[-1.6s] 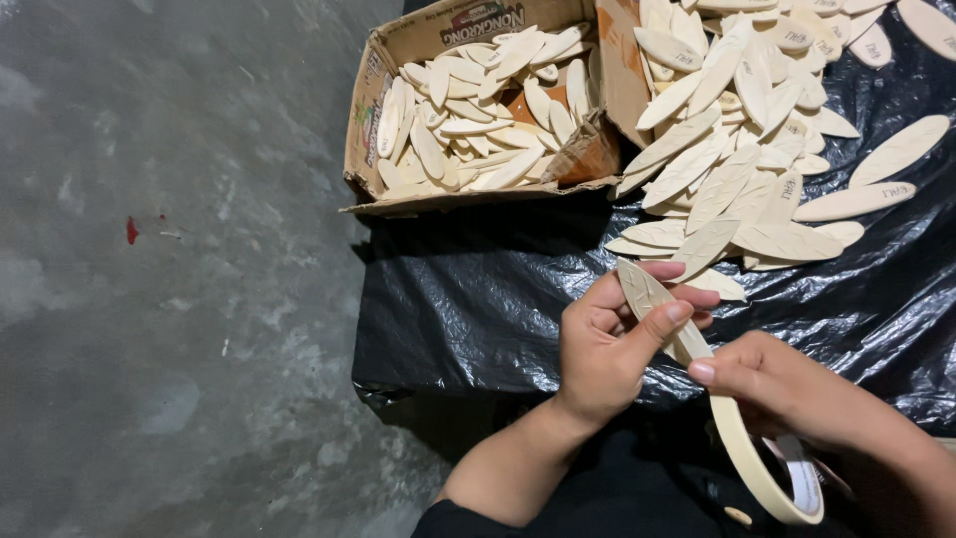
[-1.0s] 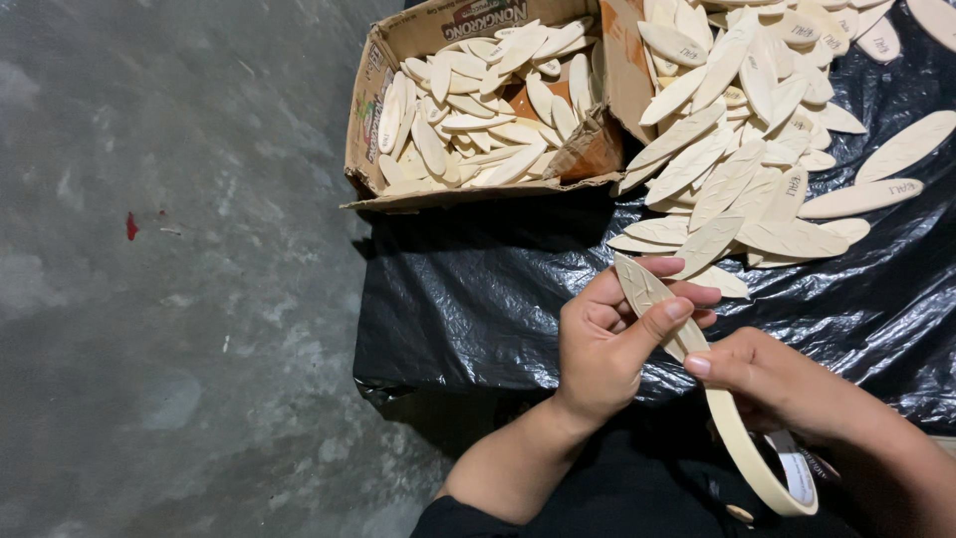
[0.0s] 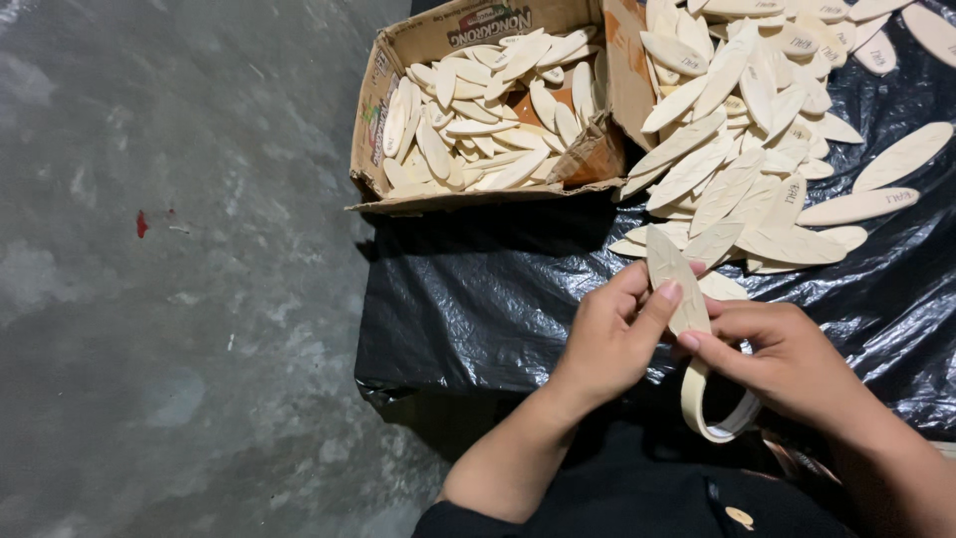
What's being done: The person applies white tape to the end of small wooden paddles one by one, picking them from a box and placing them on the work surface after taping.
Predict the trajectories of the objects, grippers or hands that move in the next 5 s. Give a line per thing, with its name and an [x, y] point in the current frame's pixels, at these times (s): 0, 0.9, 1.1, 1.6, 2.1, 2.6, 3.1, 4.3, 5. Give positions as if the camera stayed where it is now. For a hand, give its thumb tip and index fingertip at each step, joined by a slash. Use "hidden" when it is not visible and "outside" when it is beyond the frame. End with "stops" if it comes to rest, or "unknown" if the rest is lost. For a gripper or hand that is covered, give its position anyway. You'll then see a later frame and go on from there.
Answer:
roll of white masking tape: [721, 389] [740, 433] [744, 439] [741, 431] [691, 389] [692, 386] [722, 391] [723, 318] [767, 333]
left hand: [675, 287]/[696, 269] [686, 308]/[676, 301] [686, 309]/[678, 302] [690, 307]/[681, 301] [696, 293]/[696, 288] [700, 324]/[713, 289] [709, 319]/[747, 309] [679, 359]/[667, 354] [685, 348]/[686, 337]
right hand: [686, 340]/[711, 370] [702, 343]/[673, 373] [705, 349]/[738, 387] [709, 346]/[707, 380] [692, 345]/[696, 369] [698, 341]/[687, 359] [718, 349]/[724, 362] [694, 368]/[682, 364] [702, 326]/[701, 339]

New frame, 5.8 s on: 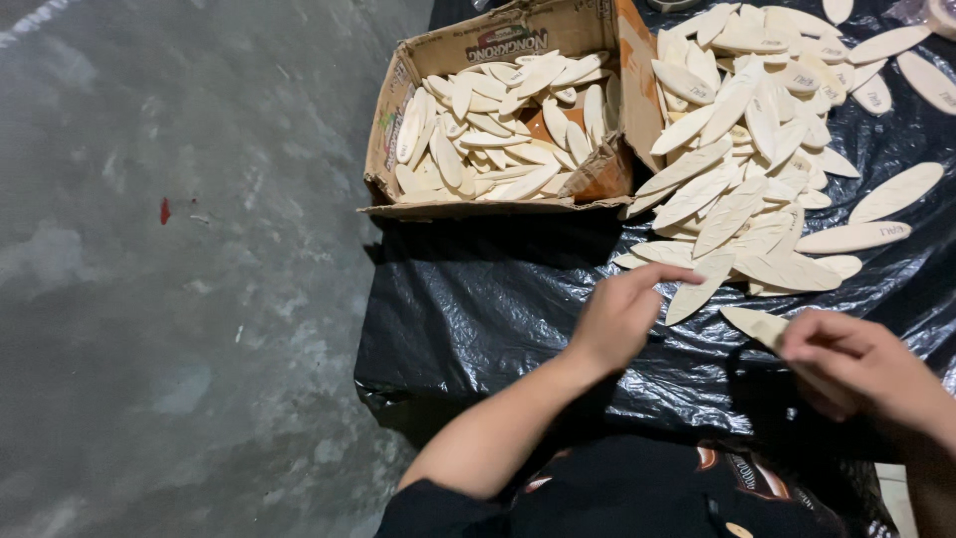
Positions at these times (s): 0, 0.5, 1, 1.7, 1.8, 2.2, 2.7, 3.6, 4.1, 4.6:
roll of white masking tape: [814, 374] [809, 386] [808, 387] [806, 391] [805, 389] [806, 389] [785, 343] [753, 312] [761, 325] [731, 334]
small oval wooden paddle: hidden hidden hidden hidden hidden [546, 60] [640, 195] [664, 327] [667, 315] [676, 323]
left hand: [655, 293]/[699, 281] [755, 31]/[713, 4] [561, 105]/[576, 96] [621, 10]/[611, 60] [569, 27]/[566, 52] [536, 89]/[534, 87] [646, 236]/[645, 213] [725, 328]/[721, 316] [716, 314]/[707, 307] [721, 329]/[712, 315]
right hand: [792, 353]/[781, 366] [829, 342]/[834, 357] [820, 344]/[828, 359] [817, 346]/[823, 364] [817, 347]/[818, 359] [818, 345]/[818, 359] [841, 331]/[795, 298] [738, 367]/[753, 272] [713, 352]/[707, 285] [712, 342]/[710, 327]

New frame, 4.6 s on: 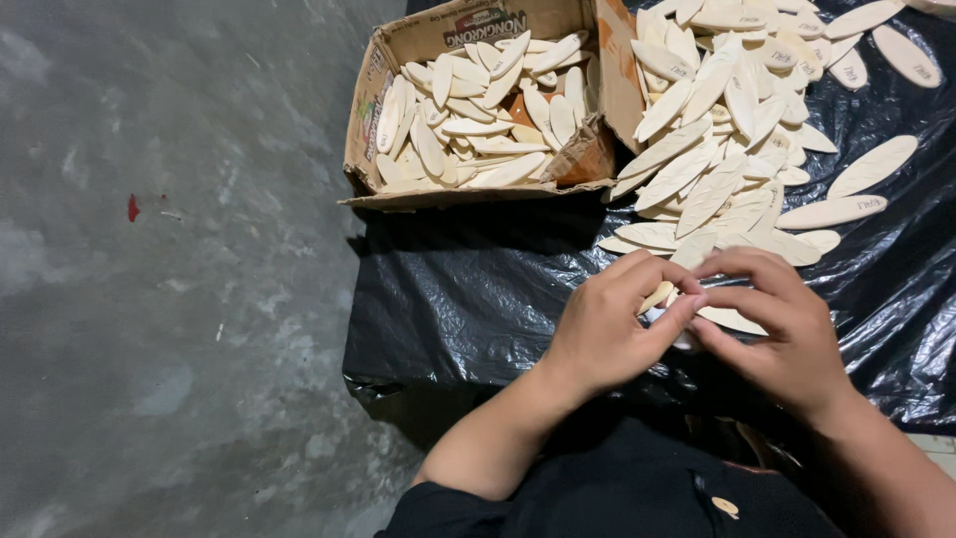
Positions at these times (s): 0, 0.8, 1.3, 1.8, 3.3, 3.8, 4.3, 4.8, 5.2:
roll of white masking tape: [710, 306] [758, 377] [780, 369] [752, 393] [723, 392] [693, 375] [691, 358] [712, 381] [737, 408]
small oval wooden paddle: [656, 297] [652, 313] [646, 285] [665, 287] [689, 302] [675, 301] [675, 297] [672, 302] [682, 312]
left hand: [699, 301]/[691, 288] [628, 253]/[684, 264] [632, 244]/[645, 211] [671, 258]/[676, 253] [679, 303]/[702, 285] [672, 290]/[682, 301] [667, 286]/[691, 254] [661, 294]/[669, 254] [676, 325]/[661, 309]
right hand: [692, 316]/[690, 301] [705, 287]/[704, 297] [732, 291]/[725, 305] [687, 298]/[686, 312] [699, 302]/[709, 329] [680, 311]/[683, 327] [678, 312]/[683, 313] [683, 314]/[680, 319] [689, 312]/[720, 357]

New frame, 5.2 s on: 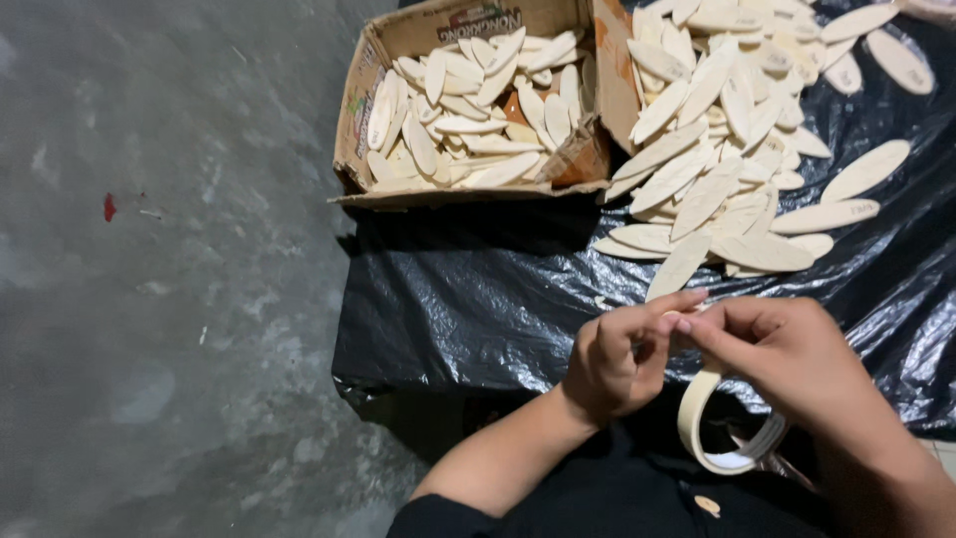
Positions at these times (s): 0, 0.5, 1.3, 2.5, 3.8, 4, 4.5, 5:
roll of white masking tape: [733, 418] [709, 374] [719, 419] [717, 420] [723, 395] [730, 398] [747, 423] [732, 404]
small oval wooden paddle: [680, 321] [670, 317] [674, 326] [665, 321] [670, 308] [664, 302] [663, 308] [667, 300]
left hand: [675, 336]/[660, 320] [667, 316]/[628, 308] [676, 328]/[642, 316] [673, 309]/[629, 299] [686, 313]/[684, 271] [676, 301]/[667, 262] [675, 307]/[666, 267] [694, 316]/[689, 286]
right hand: [686, 320]/[717, 367] [671, 325]/[669, 376] [674, 329]/[684, 395] [675, 343]/[734, 372] [680, 340]/[689, 375] [669, 347]/[740, 367] [679, 346]/[740, 372] [684, 334]/[701, 372]

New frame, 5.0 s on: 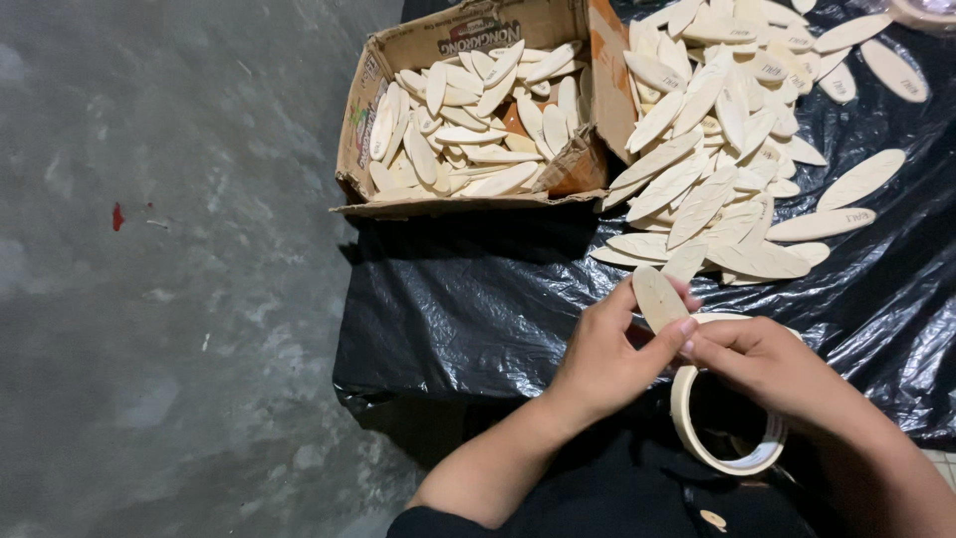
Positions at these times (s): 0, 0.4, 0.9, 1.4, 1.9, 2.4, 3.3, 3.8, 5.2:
roll of white masking tape: [729, 412] [748, 427] [736, 421] [734, 420] [714, 424] [720, 323] [729, 384] [711, 335] [759, 341]
small oval wooden paddle: [663, 308] [654, 306] [657, 303] [650, 297] [654, 303] [629, 281] [641, 291] [647, 294] [673, 342]
left hand: [688, 324]/[684, 295] [682, 311]/[680, 302] [685, 311]/[687, 302] [688, 312]/[677, 303] [693, 316]/[683, 311] [661, 287]/[645, 267] [669, 290]/[672, 297] [676, 296]/[678, 297] [687, 315]/[702, 300]
right hand: [681, 342]/[698, 380] [682, 355]/[738, 371] [690, 343]/[679, 380] [685, 356]/[736, 372] [690, 357]/[674, 383] [702, 337]/[725, 254] [696, 341]/[672, 348] [706, 344]/[688, 336] [756, 311]/[733, 302]

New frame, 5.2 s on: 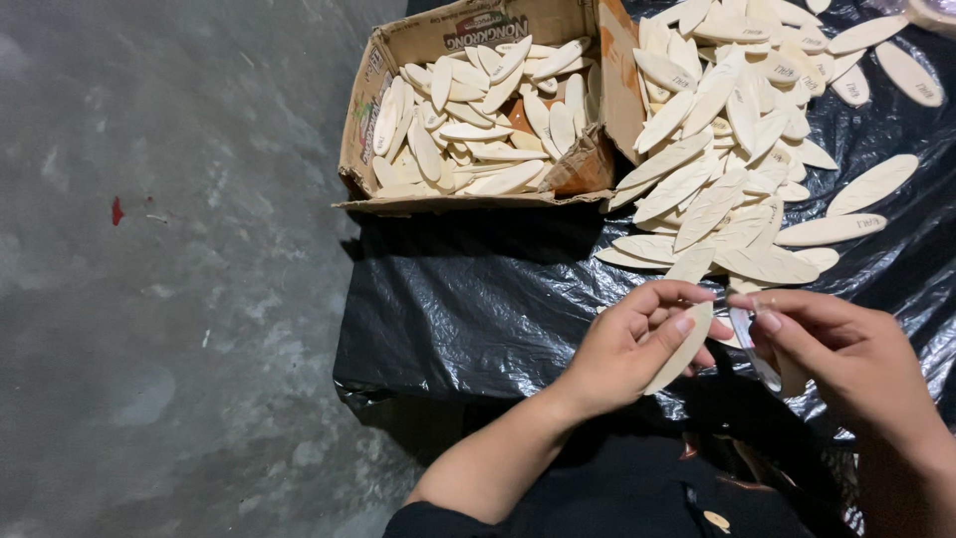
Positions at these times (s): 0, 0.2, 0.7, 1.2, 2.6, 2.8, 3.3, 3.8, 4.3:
roll of white masking tape: [765, 347] [760, 337] [728, 324] [702, 353] [715, 383] [716, 384] [714, 388] [721, 397] [720, 395]
small oval wooden paddle: [678, 347] [680, 334] [673, 322] [653, 311] [686, 298] [685, 299] [684, 305] [688, 309] [690, 318]
left hand: [694, 320]/[709, 304] [689, 328]/[716, 278] [725, 333]/[721, 303] [697, 305]/[679, 319] [679, 311]/[719, 275] [680, 313]/[720, 279] [679, 328]/[718, 290] [677, 333]/[722, 298] [678, 338]/[727, 309]
right hand: [762, 317]/[739, 306] [762, 325]/[746, 293] [729, 356]/[755, 243] [705, 366]/[706, 268] [695, 305]/[689, 340] [693, 307]/[705, 353] [694, 309]/[705, 361] [699, 324]/[712, 371] [706, 336]/[697, 361]

